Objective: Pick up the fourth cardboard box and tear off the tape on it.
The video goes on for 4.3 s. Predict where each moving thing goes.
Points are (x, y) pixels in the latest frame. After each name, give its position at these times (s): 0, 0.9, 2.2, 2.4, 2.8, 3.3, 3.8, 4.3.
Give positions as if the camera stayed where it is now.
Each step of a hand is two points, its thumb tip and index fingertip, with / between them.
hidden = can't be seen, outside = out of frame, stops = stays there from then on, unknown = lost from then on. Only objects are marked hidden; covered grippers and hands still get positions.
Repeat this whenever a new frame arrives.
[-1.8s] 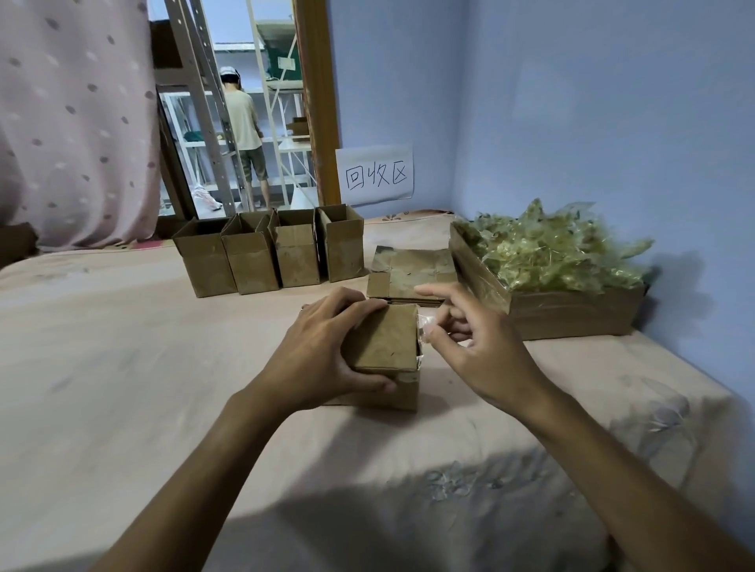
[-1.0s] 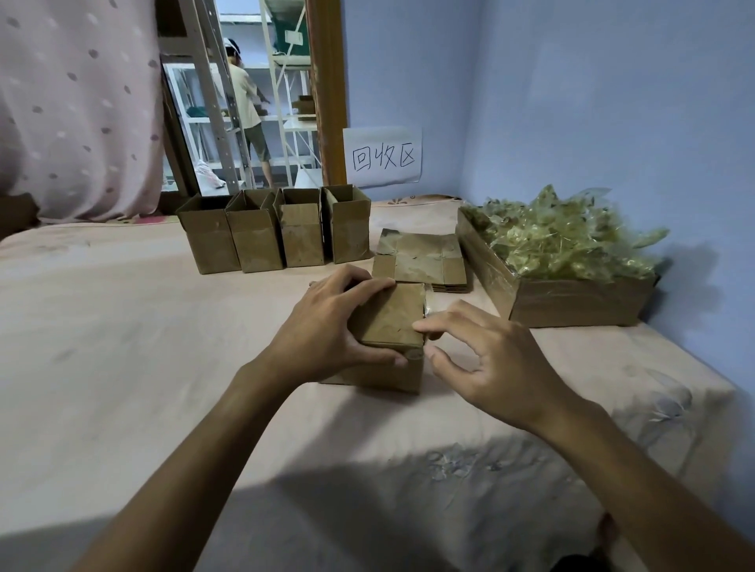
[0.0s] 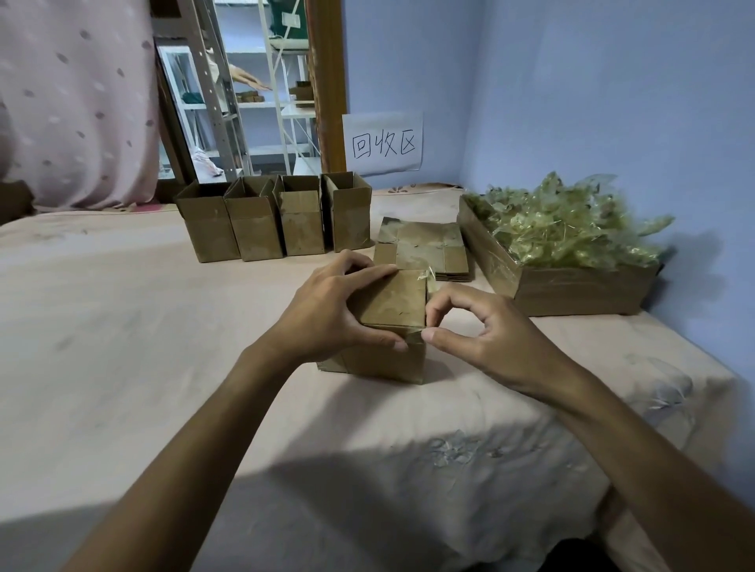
small brown cardboard box: (377, 326) (378, 322) (378, 324) (378, 323) (375, 328) (385, 339) (374, 338) (383, 339)
strip of clear yellowish tape: (429, 302) (424, 294) (428, 300) (429, 302) (428, 312) (426, 318) (416, 323) (430, 316)
left hand: (404, 345)/(396, 264) (409, 334)/(394, 260) (411, 338)/(394, 260) (408, 342)/(393, 262) (399, 349)/(390, 269) (415, 342)/(396, 287) (404, 341)/(381, 288) (416, 347)/(390, 293)
right hand: (426, 333)/(434, 331) (428, 325)/(431, 326) (428, 330)/(442, 333) (433, 334)/(449, 337) (441, 323)/(449, 328) (437, 310)/(451, 311) (440, 316)/(416, 318) (397, 312)/(432, 303)

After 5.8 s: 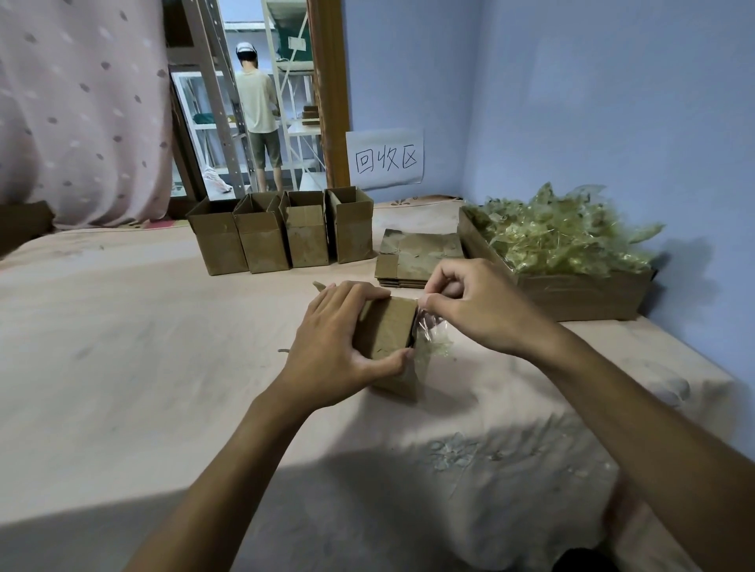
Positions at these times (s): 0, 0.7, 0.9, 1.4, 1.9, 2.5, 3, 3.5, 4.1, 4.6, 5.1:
small brown cardboard box: (374, 341) (373, 340) (368, 336) (331, 334) (268, 345) (329, 292) (336, 284) (336, 288) (345, 285) (343, 284) (337, 280)
strip of clear yellowish tape: (431, 329) (416, 337) (403, 334) (352, 331) (267, 346) (331, 266) (341, 265) (351, 269) (359, 258) stops
left hand: (411, 351)/(389, 300) (395, 330)/(374, 297) (379, 317)/(362, 290) (304, 317)/(298, 297) (214, 345)/(226, 319) (306, 275)/(302, 260) (309, 265)/(305, 251) (315, 270)/(313, 258) (316, 265)/(314, 255) (317, 266)/(314, 256) (307, 264)/(302, 249)
right hand: (423, 299)/(430, 305) (428, 307)/(432, 316) (422, 317)/(434, 325) (376, 318)/(370, 312) (294, 344)/(279, 329) (341, 262)/(336, 250) (328, 266)/(350, 256) (338, 266)/(351, 263) (368, 252)/(366, 243) (356, 262)/(361, 251) (375, 251)/(364, 244)

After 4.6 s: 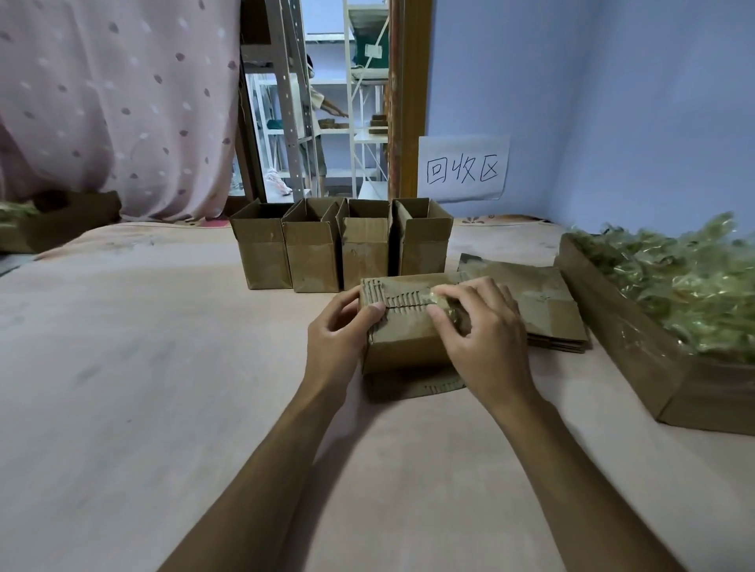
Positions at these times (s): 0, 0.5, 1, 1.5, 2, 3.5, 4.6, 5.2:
small brown cardboard box: (410, 333) (403, 326) (404, 328) (405, 328) (399, 327) (397, 338) stops
left hand: (378, 304)/(374, 288) (364, 298)/(360, 277) (364, 299)/(361, 278) (366, 301)/(361, 279) (351, 296)/(346, 275) (360, 295)/(363, 278) (380, 304)/(386, 291) (396, 307)/(397, 293)
right hand: (433, 305)/(441, 289) (462, 292)/(447, 280) (464, 297)/(459, 294) (453, 300)/(456, 300) (468, 285)/(458, 285) (457, 303)/(443, 318) (454, 298)/(448, 295) (456, 302)/(449, 301)

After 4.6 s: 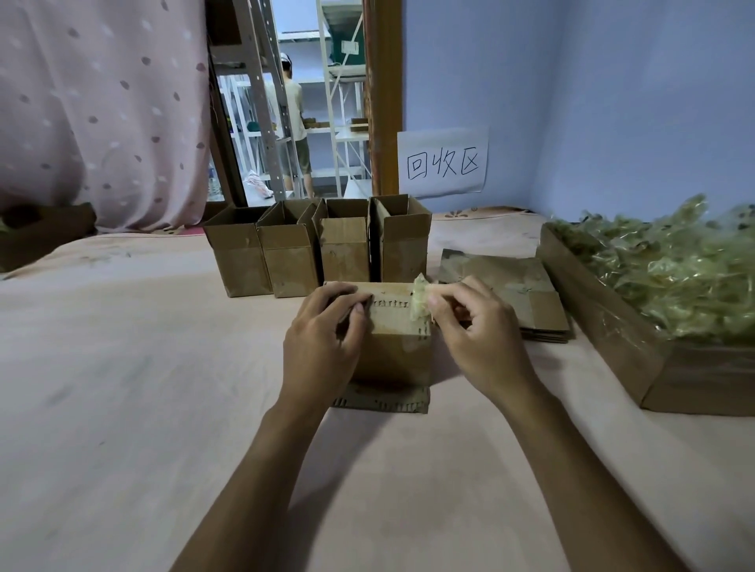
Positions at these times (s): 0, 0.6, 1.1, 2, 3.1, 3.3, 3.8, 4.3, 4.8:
left hand: (358, 306)/(364, 292) (374, 309)/(375, 293) (367, 304)/(368, 284) (369, 305)/(370, 290) (359, 301)/(361, 289) stops
right hand: (431, 296)/(426, 293) (434, 300)/(428, 299) (430, 298)/(443, 296) (382, 359)/(413, 336) (410, 336)/(428, 344) (417, 341)/(432, 348) (444, 315)/(451, 312) (426, 321)/(428, 310) (432, 313)/(427, 322)

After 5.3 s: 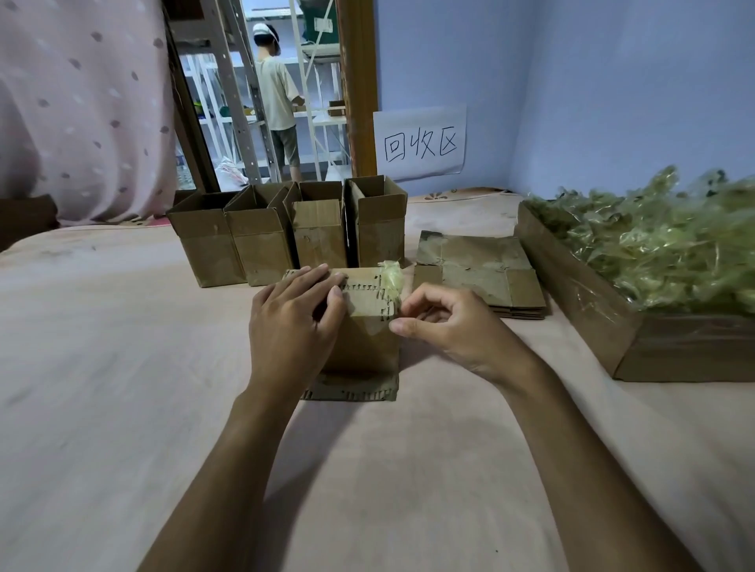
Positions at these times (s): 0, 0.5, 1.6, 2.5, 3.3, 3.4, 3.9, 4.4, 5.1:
strip of clear yellowish tape: (393, 281) (391, 280) (370, 275) (373, 277) (379, 276) (382, 273) (391, 270) (395, 279) (384, 284)
left hand: (336, 289)/(340, 274) (335, 288)/(339, 272) (317, 275)/(337, 267) (322, 275)/(343, 267) (322, 275)/(344, 266) (323, 275)/(345, 265) (339, 281)/(353, 269) (376, 313)/(359, 274) (357, 306)/(351, 270)
right hand: (392, 325)/(400, 321) (394, 315)/(399, 316) (377, 304)/(378, 311) (385, 294)/(374, 256) (377, 300)/(373, 272) (380, 297)/(380, 280) (397, 284)/(401, 284) (411, 276)/(412, 276) (370, 302)/(385, 275)

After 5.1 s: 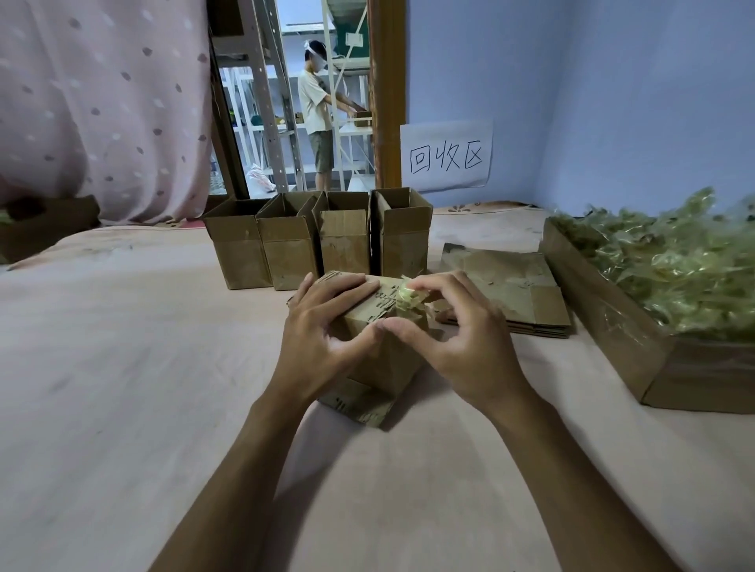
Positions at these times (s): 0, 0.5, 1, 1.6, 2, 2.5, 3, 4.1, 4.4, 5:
small brown cardboard box: (363, 346) (362, 341) (370, 324) (366, 323) (367, 328) (369, 329) (367, 329) (376, 330) stops
strip of clear yellowish tape: (409, 296) (413, 301) (414, 312) (423, 298) (400, 313) (403, 314) (404, 309) (412, 302) (417, 308) (429, 304)
left hand: (382, 316)/(377, 281) (391, 327)/(384, 285) (344, 319)/(373, 289) (342, 316)/(373, 288) (340, 316)/(372, 298) (344, 318)/(372, 302) (346, 317)/(371, 302) (351, 320)/(380, 303) stops
right hand: (395, 314)/(410, 287) (423, 311)/(422, 297) (425, 303)/(412, 294) (408, 311)/(424, 272) (415, 302)/(415, 325) (409, 300)/(430, 300) (385, 325)/(405, 300) (429, 292)/(419, 282) (420, 300)/(414, 316) (411, 300)/(435, 321)

